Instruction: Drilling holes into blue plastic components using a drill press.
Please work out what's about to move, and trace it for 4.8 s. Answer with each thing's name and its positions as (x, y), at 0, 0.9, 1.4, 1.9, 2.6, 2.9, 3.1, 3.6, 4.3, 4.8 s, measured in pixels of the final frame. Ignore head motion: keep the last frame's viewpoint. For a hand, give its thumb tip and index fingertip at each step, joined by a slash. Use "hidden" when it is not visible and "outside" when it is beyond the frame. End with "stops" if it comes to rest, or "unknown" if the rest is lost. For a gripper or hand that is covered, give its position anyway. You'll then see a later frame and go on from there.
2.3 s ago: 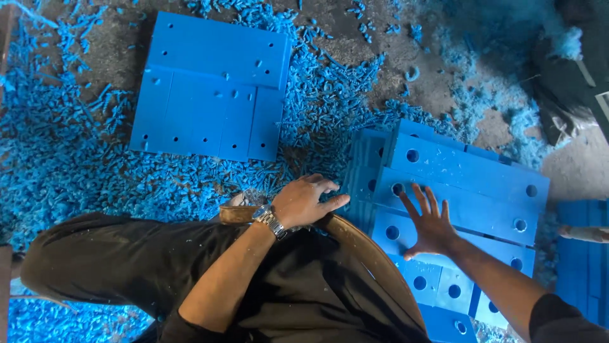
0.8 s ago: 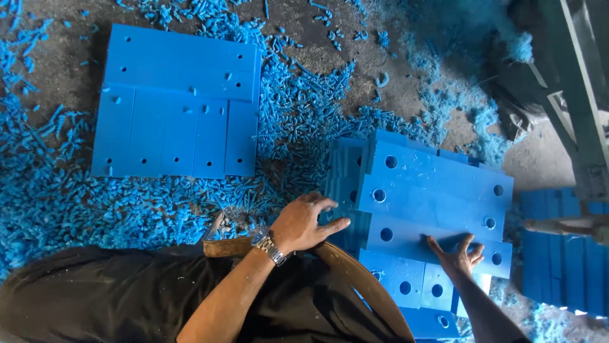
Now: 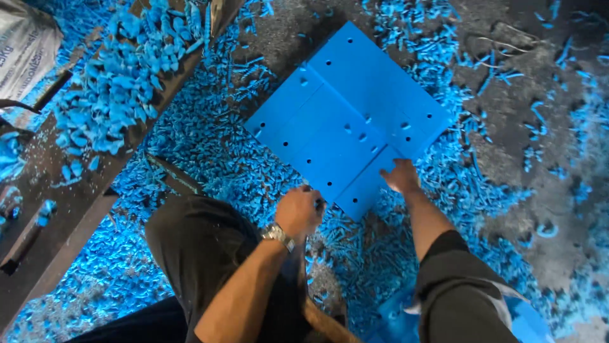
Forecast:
blue plastic plate with two holes: (368, 101) (355, 95) (329, 118) (271, 253) hidden outside outside outside outside outside
left hand: (325, 207)/(319, 203) (343, 212)/(350, 195) (363, 218)/(352, 209) (347, 202)/(329, 184) (178, 312)/(157, 248) outside outside outside outside outside
right hand: (379, 175)/(393, 163) (381, 161)/(408, 143) (328, 180)/(365, 163) (375, 201)/(357, 202) (262, 270)/(275, 225) (145, 298)/(155, 253) outside outside/(80, 335) outside outside

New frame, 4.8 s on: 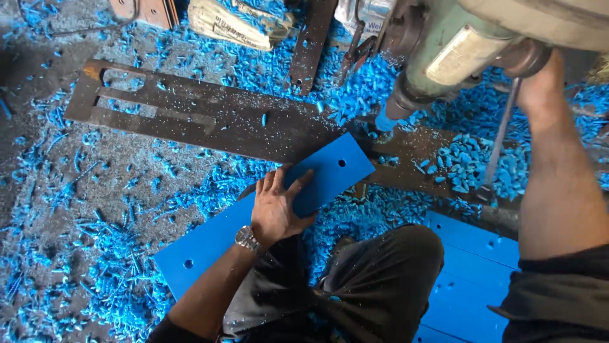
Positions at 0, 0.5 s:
blue plastic plate with two holes: (266, 214) (281, 206)
left hand: (313, 217)/(311, 169) (330, 211)/(328, 159)
right hand: (523, 38)/(509, 47) (509, 134)/(485, 152)

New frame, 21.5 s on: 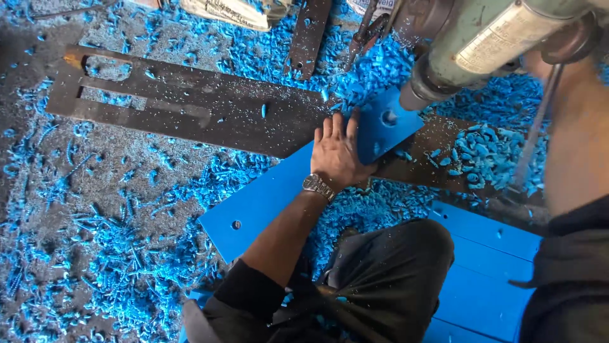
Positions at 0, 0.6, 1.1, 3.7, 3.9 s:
blue plastic plate with two holes: (312, 173) (304, 196) (278, 239) (279, 216) (286, 209)
left hand: (374, 170)/(352, 107) (366, 192)/(344, 129) (303, 257)/(323, 215) (324, 225)/(321, 176) (332, 215)/(326, 166)
right hand: outside (480, 209)/(459, 233) (419, 230)/(419, 244) outside (545, 46)/(512, 47)

